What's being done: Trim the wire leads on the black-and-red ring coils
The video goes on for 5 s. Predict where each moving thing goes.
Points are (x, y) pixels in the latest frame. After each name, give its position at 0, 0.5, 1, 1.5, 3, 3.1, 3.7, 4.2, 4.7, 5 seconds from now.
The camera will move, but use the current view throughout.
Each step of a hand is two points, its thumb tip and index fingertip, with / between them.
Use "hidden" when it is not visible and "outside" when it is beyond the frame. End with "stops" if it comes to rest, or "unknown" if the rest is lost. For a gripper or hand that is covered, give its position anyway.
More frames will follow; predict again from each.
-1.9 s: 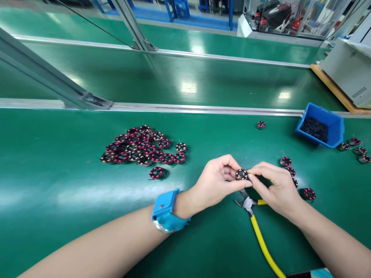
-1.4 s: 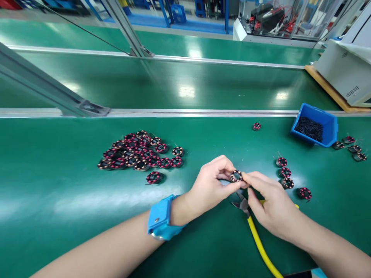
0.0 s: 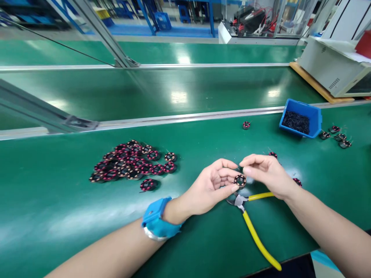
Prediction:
yellow-handled wire cutters: (248, 209) (248, 209) (248, 209) (254, 208) (252, 192) (252, 192) (253, 189) (253, 192) (250, 189) (254, 190)
black-and-red ring coil: (240, 180) (239, 176) (233, 175) (226, 177) (214, 183) (213, 183) (215, 185) (213, 187) (216, 179) (216, 179)
left hand: (240, 190)/(236, 172) (238, 185)/(234, 166) (237, 184)/(234, 165) (233, 184)/(237, 171) (218, 191)/(227, 180) (218, 191)/(228, 179) (218, 193)/(222, 180) (218, 192)/(222, 184) (219, 181)/(223, 177) (220, 179)/(224, 177)
right hand: (241, 169)/(242, 170) (242, 168)/(246, 171) (250, 161)/(251, 165) (271, 227)/(254, 198) (250, 203)/(245, 206) (250, 203)/(243, 205) (251, 199)/(243, 200) (255, 207)/(245, 206) (250, 206)/(239, 196) (255, 212)/(241, 198)

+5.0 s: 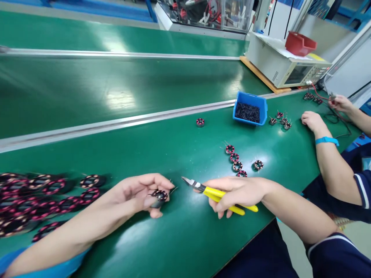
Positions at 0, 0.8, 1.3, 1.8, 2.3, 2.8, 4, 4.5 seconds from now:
yellow-handled wire cutters: (212, 192) (210, 201) (205, 203) (203, 204) (204, 204) (212, 202) (260, 142) (240, 169)
black-and-red ring coil: (159, 196) (165, 199) (166, 199) (165, 200) (165, 200) (174, 190) (110, 200) (110, 200)
black-and-red ring coil: (230, 149) (230, 149) (230, 149) (230, 149) (230, 149) (230, 149) (230, 149) (195, 167)
left hand: (163, 195)/(174, 190) (160, 207)/(173, 196) (160, 206)/(176, 195) (160, 209)/(175, 197) (160, 208)/(176, 196) (169, 202)/(175, 187) (226, 159)/(228, 140) (208, 170)/(201, 163)
right hand: (212, 215)/(197, 205) (218, 216)/(197, 207) (216, 215)/(197, 209) (218, 215)/(209, 216) (214, 215)/(210, 219) (227, 213)/(207, 196) (253, 153)/(246, 130) unknown

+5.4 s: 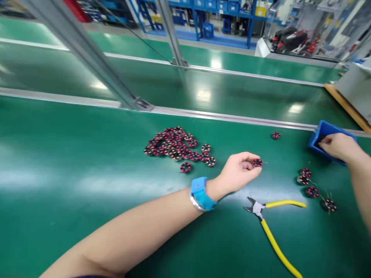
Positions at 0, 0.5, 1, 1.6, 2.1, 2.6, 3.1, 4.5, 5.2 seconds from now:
black-and-red ring coil: (257, 162) (258, 166) (259, 169) (260, 170) (260, 169) (260, 170) (263, 168) (269, 170) (270, 172)
left hand: (265, 172)/(261, 162) (266, 176)/(260, 163) (268, 178)/(264, 168) (268, 178)/(265, 169) (268, 178)/(265, 169) (268, 179)/(264, 170) (269, 178)/(266, 169) (262, 178)/(270, 154) (261, 153)/(253, 164)
right hand: (320, 146)/(323, 148) (319, 137)/(317, 139) (272, 158)/(274, 159) (270, 160)/(272, 160) (270, 161)/(272, 160) (267, 162)/(269, 162) (272, 169)/(263, 168) (270, 178)/(268, 170) (269, 180)/(269, 172)

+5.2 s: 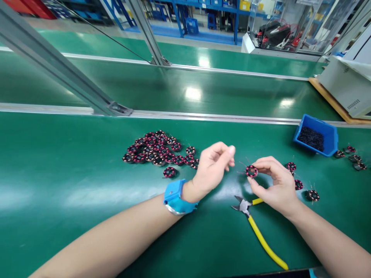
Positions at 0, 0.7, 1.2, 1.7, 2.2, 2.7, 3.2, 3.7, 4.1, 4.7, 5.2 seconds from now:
black-and-red ring coil: (251, 171) (252, 167) (216, 164) (206, 162) stops
black-and-red ring coil: (291, 167) (291, 167) (291, 167) (291, 167) (270, 165) (246, 163) (244, 162) (245, 161) (246, 161) (246, 163) (244, 164)
left hand: (241, 153)/(235, 164) (258, 185)/(249, 166) (221, 169)/(218, 164) (278, 165)/(286, 157) (278, 167)/(275, 157) (252, 172)/(244, 162) (252, 172)/(246, 162) (253, 171)/(247, 161) (254, 171)/(248, 161) (253, 170)/(252, 162) (253, 170)/(252, 163)
right hand: (252, 179)/(251, 171) (250, 174)/(257, 162) (245, 195)/(244, 176) (254, 214)/(239, 210) (300, 154)/(289, 144) (304, 139)/(302, 138) (306, 135)/(305, 135) (312, 132)/(308, 131) (298, 133)/(296, 135) (251, 154)/(254, 157) (253, 153)/(256, 157)

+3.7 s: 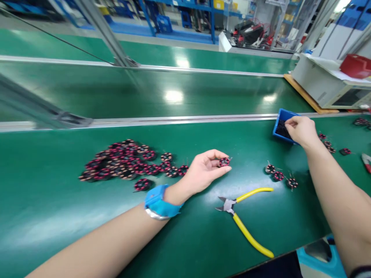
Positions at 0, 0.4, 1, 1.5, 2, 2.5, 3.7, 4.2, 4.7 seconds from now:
black-and-red ring coil: (224, 161) (225, 161) (225, 163) (223, 165) (223, 168) (225, 168) (221, 167) (214, 153) (214, 153)
black-and-red ring coil: hidden hidden (314, 170) (314, 170) (314, 170) (314, 170) (314, 170) (314, 170) (263, 181)
left hand: (232, 171)/(227, 161) (234, 170)/(228, 161) (233, 170)/(232, 162) (233, 170)/(232, 162) (233, 174)/(231, 166) (233, 176)/(230, 166) (230, 171)/(224, 166) (227, 159)/(220, 139) (240, 179)/(239, 174)
right hand: (287, 125)/(285, 125) (272, 128)/(270, 129) (228, 154)/(233, 156) (231, 153)/(235, 156) (233, 156)/(234, 160) (232, 162)/(231, 165) (232, 170)/(226, 168) (310, 171)/(320, 167) (259, 189)/(251, 177)

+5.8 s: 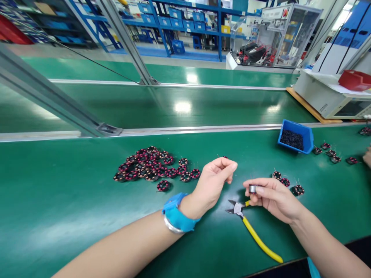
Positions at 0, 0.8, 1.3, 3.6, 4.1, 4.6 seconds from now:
left hand: (240, 165)/(235, 170) (261, 201)/(247, 184) (257, 191)/(246, 187) (104, 213)/(99, 215) (233, 198)/(229, 199) (233, 197)/(232, 196)
right hand: (254, 190)/(245, 186) (249, 193)/(250, 187) (250, 200)/(248, 185) unknown

